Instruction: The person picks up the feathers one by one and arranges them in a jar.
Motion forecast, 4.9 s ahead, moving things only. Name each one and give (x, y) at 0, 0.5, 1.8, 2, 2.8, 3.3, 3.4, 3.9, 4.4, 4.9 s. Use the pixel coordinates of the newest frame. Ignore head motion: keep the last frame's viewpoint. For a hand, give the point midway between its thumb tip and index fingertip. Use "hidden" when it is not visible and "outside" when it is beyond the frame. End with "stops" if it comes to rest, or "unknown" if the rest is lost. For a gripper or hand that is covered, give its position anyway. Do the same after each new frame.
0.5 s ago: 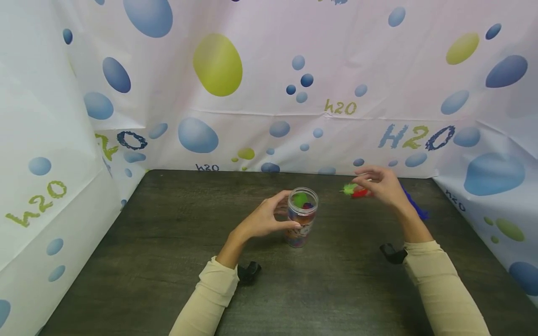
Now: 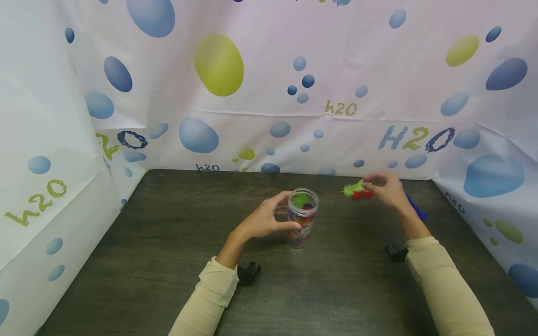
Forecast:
blue feather: (416, 206) (416, 206) (416, 206) (416, 206) (407, 210) (402, 212) (402, 212) (404, 211) (395, 189) (387, 176)
right hand: (363, 181) (369, 183) (390, 183) (392, 183) (400, 190) (401, 193) (401, 193) (398, 185) (394, 172) (390, 168)

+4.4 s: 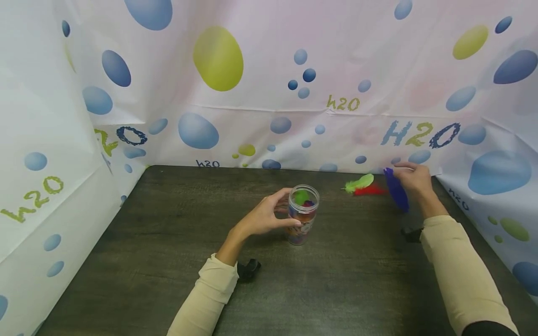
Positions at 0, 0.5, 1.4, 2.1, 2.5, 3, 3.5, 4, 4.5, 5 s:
blue feather: (396, 189) (387, 178) (368, 164) (361, 169) (364, 169) (365, 172) (363, 179) (356, 175) (337, 167) (321, 169)
right hand: (396, 169) (393, 164) (379, 158) (377, 159) (380, 154) (381, 147) (373, 146) (370, 139) (354, 130) (336, 133)

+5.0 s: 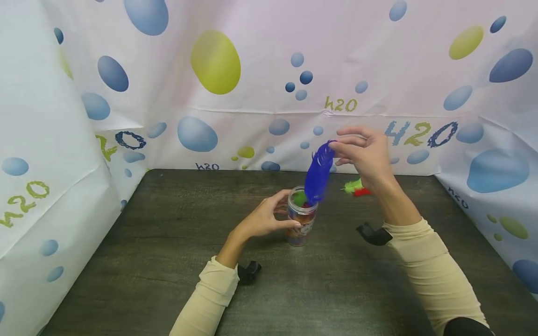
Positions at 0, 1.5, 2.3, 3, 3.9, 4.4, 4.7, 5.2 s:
blue feather: (319, 174) (302, 209) (297, 217) stops
red feather: (362, 192) (362, 192) (362, 192) (362, 192) (362, 192) (362, 192) (371, 203) (373, 197)
right hand: (334, 138) (308, 176) (329, 171) (364, 168) (381, 180) (386, 184) stops

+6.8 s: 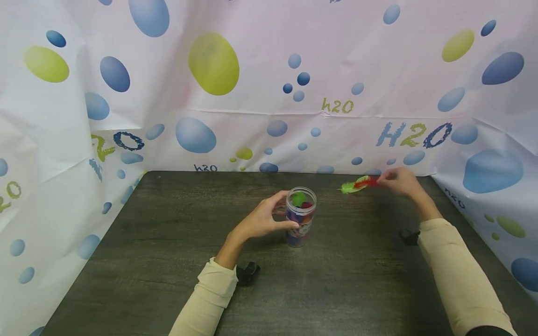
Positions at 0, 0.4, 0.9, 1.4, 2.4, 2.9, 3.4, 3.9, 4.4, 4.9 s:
red feather: (368, 182) (373, 173) (372, 172) (366, 172) (364, 164) (349, 163) (337, 168) (323, 173) (305, 180) (299, 188)
right hand: (380, 182) (381, 170) (379, 156) (377, 155) (369, 146) (358, 143) (343, 143) (324, 145) (307, 150) (301, 164)

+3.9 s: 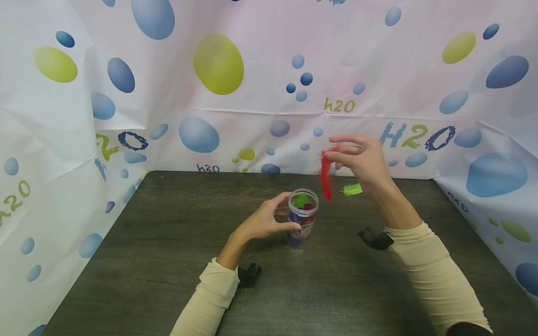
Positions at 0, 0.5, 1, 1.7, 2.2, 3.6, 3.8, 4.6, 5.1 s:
red feather: (325, 174) (307, 180) (302, 189) (307, 202) (307, 202) (307, 207) stops
right hand: (327, 146) (310, 150) (304, 165) (305, 188) (306, 190) (351, 165) (358, 167) (372, 176) (374, 179)

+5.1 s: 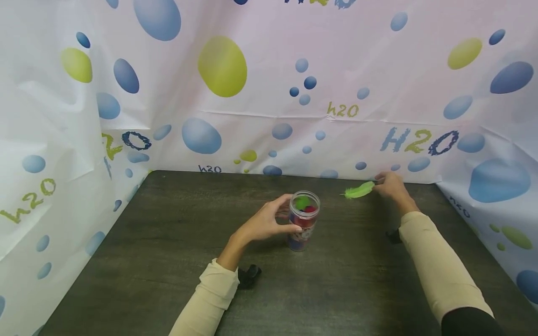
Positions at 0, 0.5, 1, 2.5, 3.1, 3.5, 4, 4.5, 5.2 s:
light green feather: (360, 190) (360, 190) (357, 187) (360, 180) (358, 181) (355, 172) (355, 169) (358, 162) (349, 163)
right hand: (377, 183) (377, 182) (375, 181) (374, 173) (366, 168) (363, 166) (360, 156) (361, 145) (355, 139)

